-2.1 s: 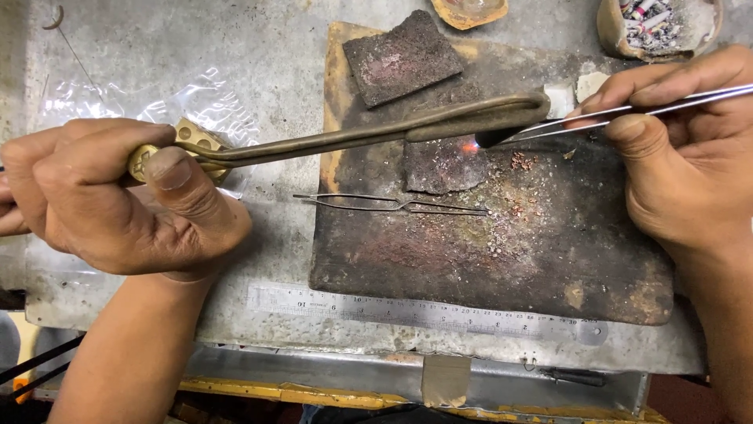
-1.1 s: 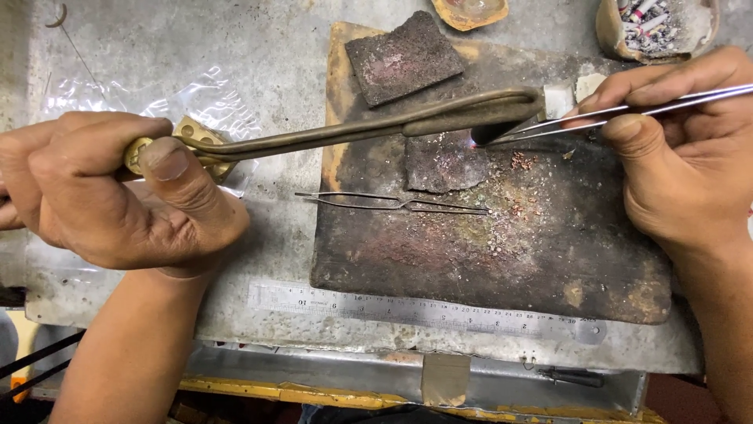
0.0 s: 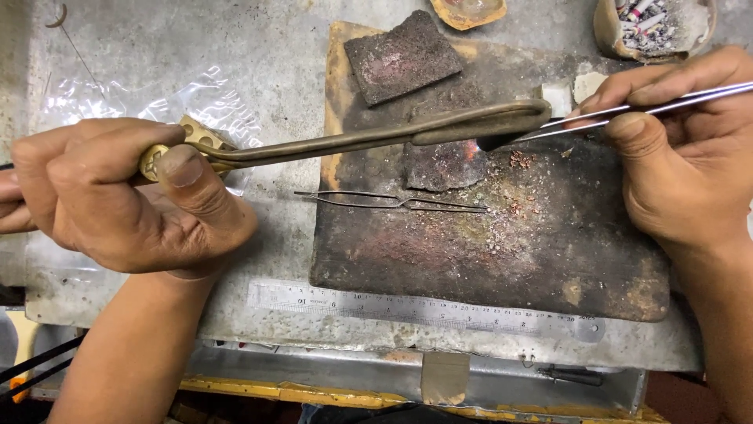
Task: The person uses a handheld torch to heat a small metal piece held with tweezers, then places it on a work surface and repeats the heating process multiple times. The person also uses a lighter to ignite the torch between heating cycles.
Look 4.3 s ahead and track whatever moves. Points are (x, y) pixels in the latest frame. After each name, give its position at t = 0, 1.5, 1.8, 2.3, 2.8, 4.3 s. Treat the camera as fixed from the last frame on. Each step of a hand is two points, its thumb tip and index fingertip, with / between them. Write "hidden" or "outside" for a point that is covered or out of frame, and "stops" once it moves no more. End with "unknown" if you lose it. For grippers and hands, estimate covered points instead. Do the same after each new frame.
brass gas torch: (309, 147) (308, 144) (308, 145) (307, 146) (312, 187) (331, 207)
long straight steel tweezers: (631, 112) (630, 110) (630, 111) (630, 111) (647, 137) (635, 160)
left hand: (175, 153)/(165, 136) (173, 146)/(168, 135) (174, 147)/(167, 133) (167, 158)/(162, 134) (166, 188)/(158, 162) (197, 205)/(186, 184)
right hand: (623, 118)/(657, 95) (622, 116)/(655, 94) (620, 116)/(652, 93) (619, 116)/(652, 94) (644, 146)/(670, 122) (629, 171)/(659, 137)

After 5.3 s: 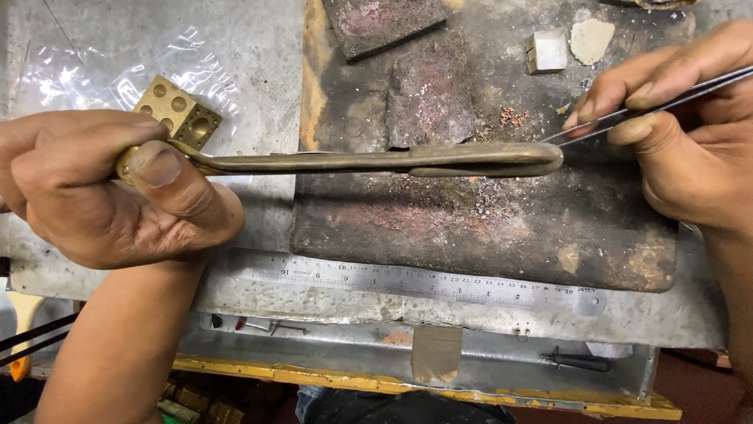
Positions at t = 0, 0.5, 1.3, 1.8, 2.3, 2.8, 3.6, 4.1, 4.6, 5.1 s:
brass gas torch: (308, 164) (306, 166) (305, 164) (306, 161) (298, 118) (307, 154) (308, 161) (309, 160) (308, 155) (305, 144)
left hand: (158, 150)/(145, 129) (152, 154)/(146, 129) (152, 155)/(147, 125) (155, 156)/(147, 123) (143, 118)/(146, 106) (153, 152)/(146, 120) (165, 161)/(149, 124) (165, 155)/(153, 124) (161, 146)/(152, 124) (158, 136)/(150, 116)

